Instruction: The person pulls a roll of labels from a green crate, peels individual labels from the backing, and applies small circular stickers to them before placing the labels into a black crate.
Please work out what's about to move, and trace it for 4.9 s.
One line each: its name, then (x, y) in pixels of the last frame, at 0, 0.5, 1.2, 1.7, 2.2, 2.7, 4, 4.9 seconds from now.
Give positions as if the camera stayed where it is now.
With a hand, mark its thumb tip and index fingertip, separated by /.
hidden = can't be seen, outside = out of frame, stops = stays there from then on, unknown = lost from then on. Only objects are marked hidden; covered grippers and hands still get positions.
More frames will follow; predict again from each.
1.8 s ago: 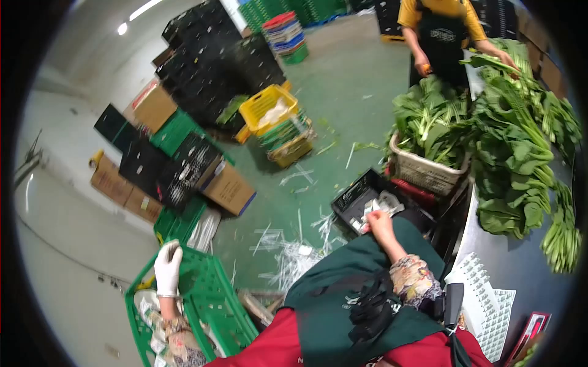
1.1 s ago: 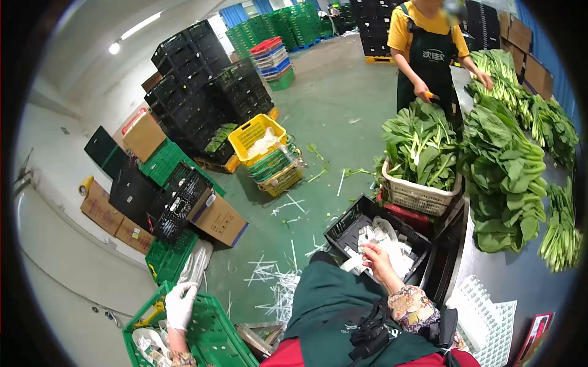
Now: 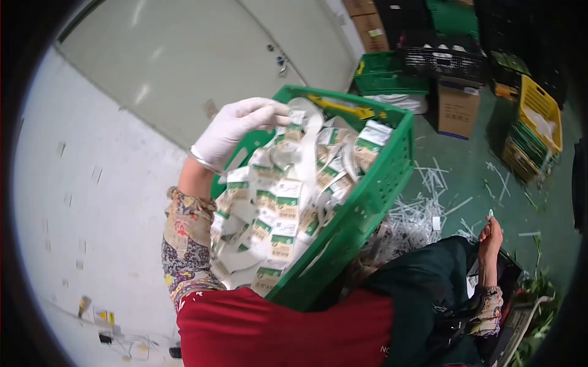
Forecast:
long strip of green and white product labels: (287, 209) (287, 209) (296, 201) (254, 161) (313, 100) (507, 27) (502, 313) (535, 266)
small round sticker: (491, 214) (473, 214) hidden hidden (480, 215) (526, 178) hidden hidden
small round sticker: hidden hidden hidden hidden hidden (502, 165) hidden (497, 364)
left hand: (276, 110)/(290, 113) (226, 185)/(233, 189) (293, 205)/(294, 210) (238, 135)/(253, 129) (265, 69)/(276, 61) outside (515, 316)/(514, 318) (552, 259)/(550, 262)
right hand: (494, 219)/(488, 218) (477, 219)/(471, 216) (465, 236)/(462, 233) (467, 239)/(464, 235) (478, 227)/(478, 217) (530, 191)/(520, 171) unknown

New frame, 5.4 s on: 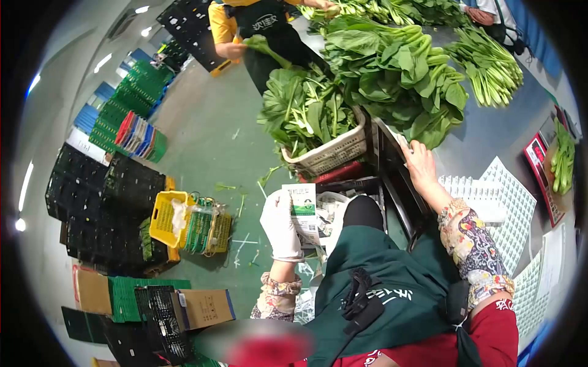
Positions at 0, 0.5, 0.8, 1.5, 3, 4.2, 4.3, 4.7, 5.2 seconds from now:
long strip of green and white product labels: (302, 213) (330, 224) (333, 224) (356, 218) (367, 216) (441, 209) (439, 211) (444, 204) (452, 202)
small round sticker: (401, 139) (347, 214) (341, 207) (386, 162) hidden hidden hidden hidden hidden
small round sticker: (366, 201) (351, 228) hidden hidden hidden hidden hidden hidden hidden
left hand: (286, 195)/(290, 192) (313, 210)/(316, 210) (320, 215)/(320, 211) (353, 231)/(356, 229) (360, 193)/(353, 185) (453, 182)/(450, 175) (450, 182)/(449, 179) (452, 180)/(449, 177) (459, 183)/(457, 164)
right hand: (414, 161)/(401, 135) (351, 219)/(350, 221) (340, 235)/(343, 216) (374, 195)/(381, 171) (458, 183)/(457, 180) (470, 171)/(470, 172) (472, 171)/(472, 176) (479, 171)/(478, 179) (485, 168)/(483, 176)

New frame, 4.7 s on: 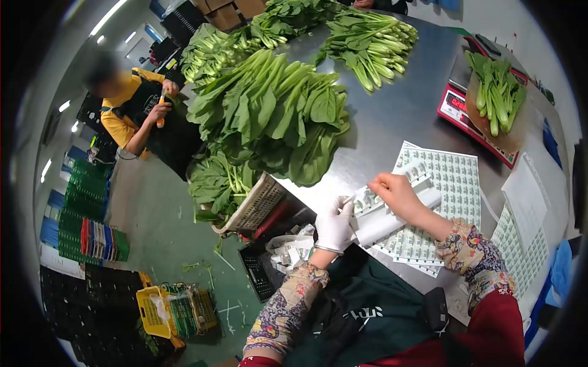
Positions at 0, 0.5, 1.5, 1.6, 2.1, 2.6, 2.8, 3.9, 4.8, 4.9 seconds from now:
long strip of green and white product labels: (351, 231) (344, 238) (289, 281) (275, 278) (260, 273) (265, 270) (261, 272) (258, 270) (268, 281) (266, 282)
small round sticker: hidden hidden (279, 255) (280, 246) (269, 242) (265, 223) (263, 226) (279, 228) (268, 265) (268, 265)
left hand: (349, 203)/(347, 199) (346, 214)/(335, 195) (280, 269)/(278, 265) (266, 265)/(266, 263) (231, 259)/(230, 245) (258, 281)/(265, 284) (250, 273)/(257, 272) (254, 278)/(254, 276) (253, 272)/(263, 271) (254, 272)/(262, 269)
right hand: (371, 184)/(377, 190) (370, 184)/(372, 194) (285, 256)/(286, 260) (287, 249)/(287, 254) (284, 286)/(268, 259) (282, 257)/(264, 245) (274, 254)/(266, 238) (276, 264)/(278, 234) (278, 287)/(270, 268) (278, 287)/(270, 267)

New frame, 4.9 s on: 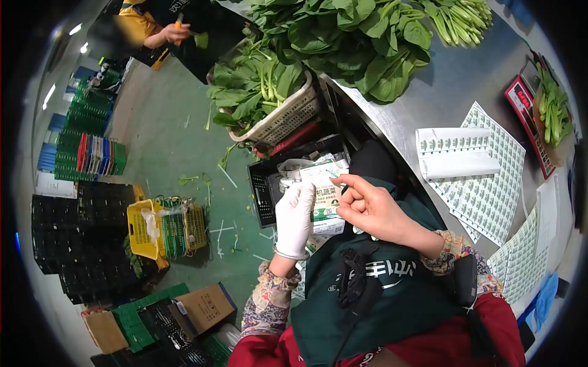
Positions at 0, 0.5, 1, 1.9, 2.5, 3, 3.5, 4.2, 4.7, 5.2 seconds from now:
long strip of green and white product labels: (325, 202) (317, 197) (327, 191) (329, 188) (329, 180) (313, 189) (321, 193) (322, 209) (325, 195) (327, 195)
small round sticker: (334, 180) (342, 176) (363, 147) (375, 124) (347, 145) hidden hidden hidden hidden hidden
left hand: (311, 186)/(318, 185) (311, 191)/(308, 182) (325, 193)/(321, 181) (315, 190)/(321, 193) (320, 185)/(324, 183) (300, 178)/(311, 184) (305, 178)/(315, 181) (318, 186)/(322, 185) (314, 187)/(320, 187) (318, 202)/(321, 192)
right hand: (343, 211)/(335, 183) (350, 203)/(346, 175) (349, 196)/(359, 160) (365, 158)/(371, 132) (339, 200)/(349, 161) (337, 189)/(340, 196) (332, 208)/(345, 211) (331, 205)/(324, 179) (333, 203)/(340, 176) (341, 179)/(346, 191)

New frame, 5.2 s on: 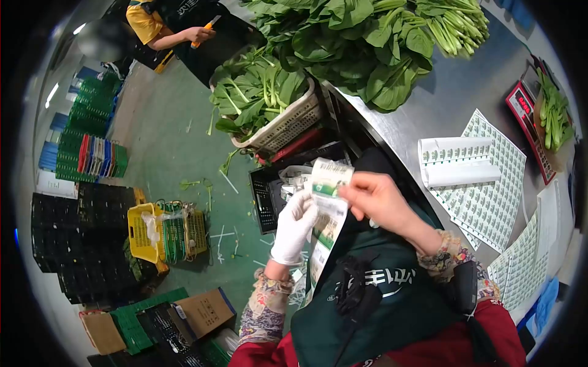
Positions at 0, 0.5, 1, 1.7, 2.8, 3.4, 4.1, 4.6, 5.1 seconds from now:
long strip of green and white product labels: (329, 204) (344, 196) (324, 174) (315, 172) (316, 208) (328, 209) (380, 208) (359, 209) (345, 214)
curled, partly used sticker sheet: (458, 162) (458, 162) (458, 162) (458, 162) (458, 162) (458, 162) (430, 176) (405, 168) (396, 175)
left hand: (321, 210)/(323, 200) (284, 306)/(298, 298) (225, 245)/(225, 247) (283, 192)/(288, 180) (299, 207)/(304, 206) (327, 199)/(318, 203) (392, 181)/(378, 145) (352, 172)/(330, 144) (348, 179)/(336, 151)
right hand: (343, 188)/(348, 200) (396, 106)/(389, 115) (370, 125)/(368, 139) (333, 157)/(331, 171) (326, 215)/(329, 214) unknown

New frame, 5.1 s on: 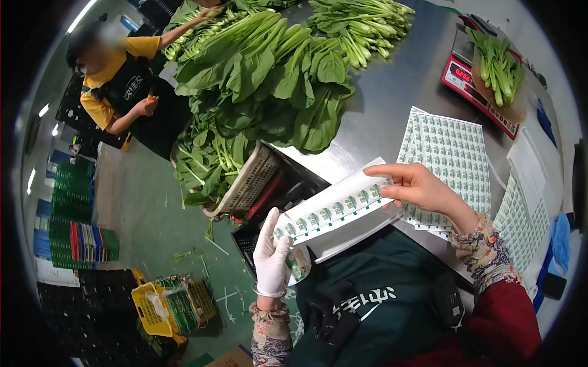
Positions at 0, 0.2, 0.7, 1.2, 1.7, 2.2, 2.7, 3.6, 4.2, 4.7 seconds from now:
long strip of green and white product labels: (298, 264) (297, 267) (302, 256) (309, 257) (360, 219) (370, 205) (316, 224) (275, 269) (270, 260) (276, 246)
curled, partly used sticker sheet: (338, 213) (340, 221) (346, 212) (356, 216) (402, 193) (402, 188) (408, 184) stops
small round sticker: hidden hidden hidden hidden hidden hidden hidden (250, 225) (263, 212) (273, 170)
left hand: (289, 235)/(275, 212) (288, 238)/(282, 222) (288, 236)/(284, 227) (289, 222)/(290, 218) (359, 169)/(363, 173) (369, 160)/(373, 166) (277, 194)/(281, 179) (264, 257)/(274, 255) (268, 259)/(277, 256) (277, 262)/(283, 254)
right hand: (382, 193)/(366, 175) (383, 194)/(368, 178) (391, 191)/(378, 175) (417, 180)/(417, 190) (471, 121)/(462, 125) (429, 156)/(427, 150) (371, 204)/(354, 168) (280, 267)/(258, 239) (279, 257)/(269, 208) (271, 228)/(274, 179)

